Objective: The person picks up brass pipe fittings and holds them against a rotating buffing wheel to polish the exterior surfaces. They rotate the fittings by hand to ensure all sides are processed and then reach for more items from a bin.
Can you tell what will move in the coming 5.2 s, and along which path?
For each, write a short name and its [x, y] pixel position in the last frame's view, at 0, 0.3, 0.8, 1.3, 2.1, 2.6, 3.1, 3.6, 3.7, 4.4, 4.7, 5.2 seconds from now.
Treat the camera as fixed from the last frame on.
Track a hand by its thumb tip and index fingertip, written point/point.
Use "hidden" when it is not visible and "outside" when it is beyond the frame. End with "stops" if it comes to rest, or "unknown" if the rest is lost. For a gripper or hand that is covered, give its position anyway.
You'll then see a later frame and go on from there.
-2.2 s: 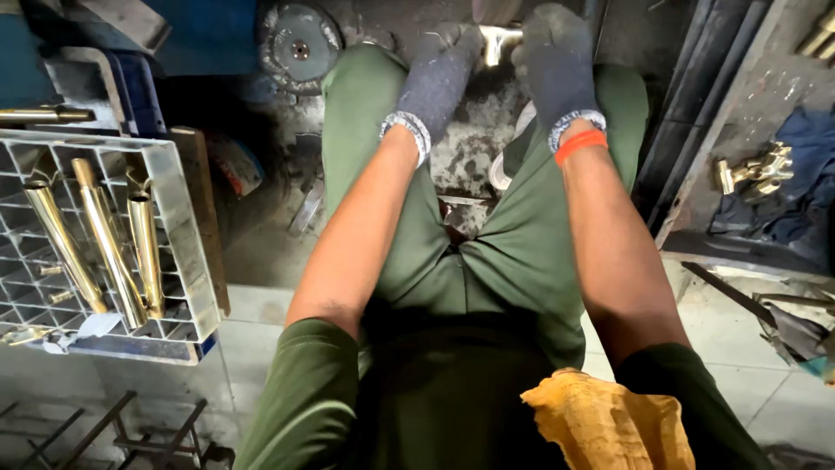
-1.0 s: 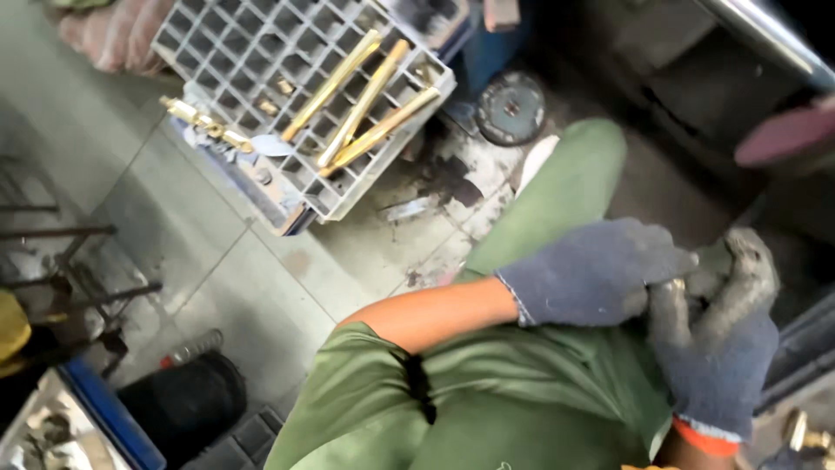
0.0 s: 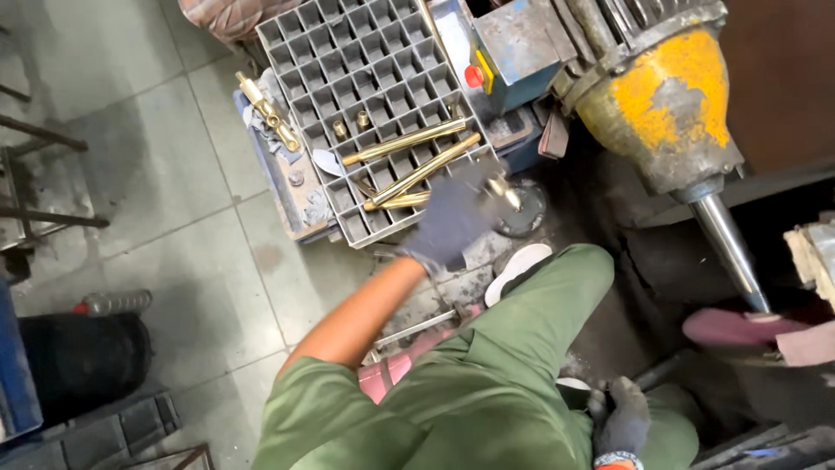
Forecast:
small brass pipe fitting: [504, 193] [379, 97] [386, 100] [392, 103] stops
reddish-brown polishing compound block: hidden hidden hidden hidden outside outside outside outside [767, 465] outside outside outside
left hand: [503, 202]/[500, 170] [377, 92]/[368, 78] [370, 100]/[356, 105] [580, 305]/[578, 304] [669, 431]/[668, 420] [679, 441]/[673, 427] [688, 440]/[682, 430] outside/[711, 467] outside [685, 451]/[681, 443] [675, 443]/[668, 431] [683, 464]/[681, 455]
right hand: [609, 387]/[608, 386] [608, 384]/[608, 385] [604, 382]/[600, 382] [644, 395]/[651, 387] outside outside outside outside [727, 452]/[764, 444] outside outside outside

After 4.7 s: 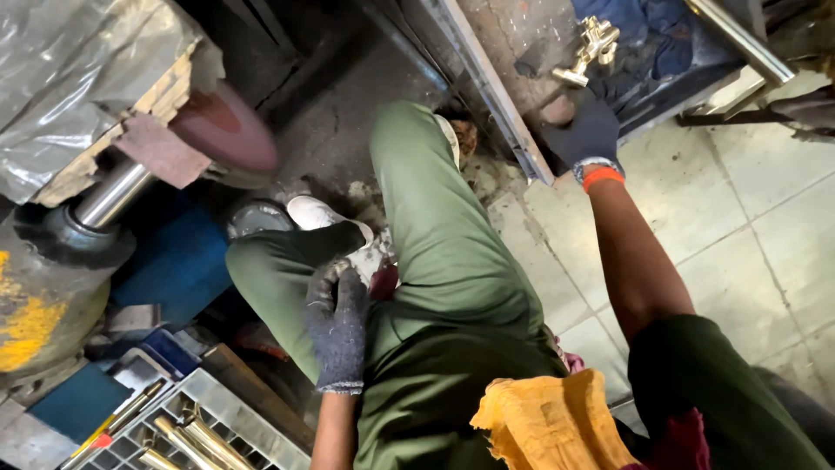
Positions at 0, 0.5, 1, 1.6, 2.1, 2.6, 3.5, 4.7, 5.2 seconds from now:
brass tee fitting: [571, 74] [548, 108] [527, 138] [211, 386] [173, 410] [126, 442] [195, 368] [351, 211] [365, 132]
reddish-brown polishing compound block: [557, 111] [551, 141] hidden hidden hidden hidden hidden hidden hidden
left hand: [350, 273]/[349, 263] [365, 270]/[364, 258] [405, 245]/[394, 226] [390, 303]/[360, 260] [370, 312]/[354, 283] [351, 299]/[346, 271] [380, 296]/[362, 255] [401, 213]/[394, 175] [396, 137]/[395, 118]
right hand: [537, 118]/[564, 97] [565, 93]/[564, 62] [596, 125]/[590, 106] [432, 272]/[420, 211] [420, 276]/[413, 238] [400, 282]/[393, 261] [487, 160]/[490, 115] [614, 90]/[617, 81] [581, 85]/[558, 60]

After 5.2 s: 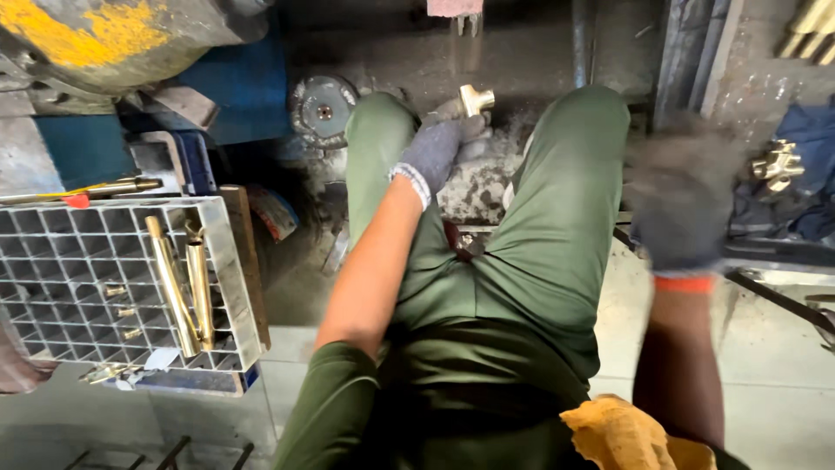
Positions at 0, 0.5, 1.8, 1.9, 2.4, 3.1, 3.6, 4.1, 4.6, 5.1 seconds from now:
brass tee fitting: [475, 101] hidden [497, 177] [498, 178] [493, 174] [483, 75] [481, 77] [496, 72] stops
reddish-brown polishing compound block: hidden [485, 86] [732, 175] stops
left hand: [478, 123]/[484, 106] [473, 126]/[484, 123] [509, 216]/[502, 164] [504, 218]/[498, 167] [469, 182]/[487, 159] [468, 87]/[473, 104] [464, 105]/[472, 91] [471, 102]/[478, 99] [476, 97]/[489, 97] [476, 97]/[484, 77]
right hand: [694, 163]/[679, 130] [462, 93]/[489, 71] [486, 215]/[520, 154] [488, 214]/[515, 154] [487, 189]/[511, 134] [484, 99]/[492, 74] [471, 88]/[491, 72] [478, 86]/[501, 71] [499, 104]/[503, 70] [489, 85]/[504, 64]

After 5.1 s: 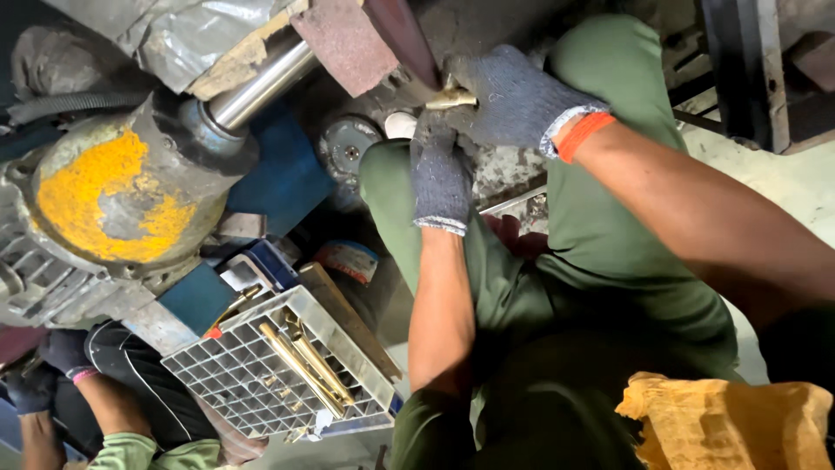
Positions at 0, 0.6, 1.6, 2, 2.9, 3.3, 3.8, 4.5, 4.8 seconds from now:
brass tee fitting: [451, 97] [459, 89] [440, 270] [419, 152] [417, 92] [424, 83] [429, 139] [404, 193] [389, 96]
left hand: [449, 121]/[450, 100] [456, 120]/[472, 123] [410, 284]/[426, 243] [402, 167]/[422, 149] [412, 120]/[424, 118] [421, 120]/[427, 121] [406, 155]/[422, 147] [381, 202]/[390, 172] [375, 93]/[380, 74]
right hand: [448, 115]/[456, 88] [452, 111]/[464, 89] [444, 301]/[438, 247] [417, 180]/[418, 136] [406, 108]/[420, 82] [410, 108]/[427, 88] [425, 166]/[429, 119] [410, 233]/[408, 177] [381, 133]/[376, 110]

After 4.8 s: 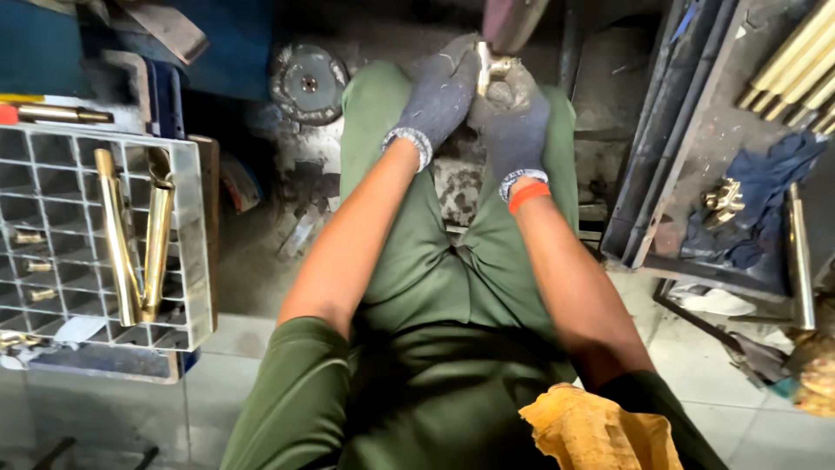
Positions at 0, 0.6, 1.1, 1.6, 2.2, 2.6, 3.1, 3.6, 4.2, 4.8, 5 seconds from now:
brass tee fitting: [489, 67] [492, 80] [498, 69] [493, 73] [491, 205] [509, 234] [510, 232] [512, 231] [486, 228] [484, 62] [492, 63]
left hand: [474, 54]/[478, 41] [478, 52]/[475, 67] [490, 47]/[495, 50] [474, 52]/[475, 62] [464, 208]/[479, 173] [474, 231]/[499, 193] [473, 224]/[503, 188] [478, 229]/[503, 187] [467, 261]/[473, 174] [492, 74]/[476, 67] [497, 73]/[484, 68]
right hand: [468, 95]/[478, 70] [483, 88]/[484, 83] [480, 89]/[486, 71] [474, 81]/[470, 91] [468, 240]/[502, 193] [478, 278]/[518, 223] [477, 274]/[524, 217] [485, 272]/[527, 210] [503, 242]/[519, 209] [509, 64]/[491, 62] [505, 71]/[485, 73]

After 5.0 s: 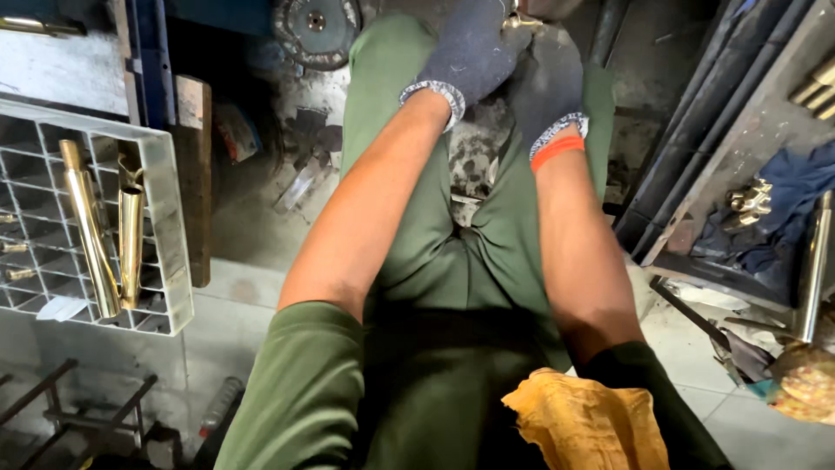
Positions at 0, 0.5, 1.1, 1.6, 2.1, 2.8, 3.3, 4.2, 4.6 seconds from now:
brass tee fitting: [519, 18] [523, 29] [509, 32] [500, 172] [511, 180] [501, 58] [512, 5] [513, 34] [501, 161]
left hand: [523, 31]/[508, 23] [538, 46]/[519, 25] [538, 47]/[518, 53] [480, 214]/[470, 124] [492, 230]/[482, 129] [506, 82]/[499, 58] [519, 16]/[507, 24] [527, 31]/[516, 46] [475, 185]/[494, 104]
right hand: [534, 29]/[511, 29] [536, 53]/[523, 51] [552, 36]/[532, 52] [544, 156]/[524, 148] [561, 174]/[540, 156] [541, 53]/[520, 46] [539, 16]/[531, 7] [543, 26]/[526, 29] [526, 188]/[521, 165]

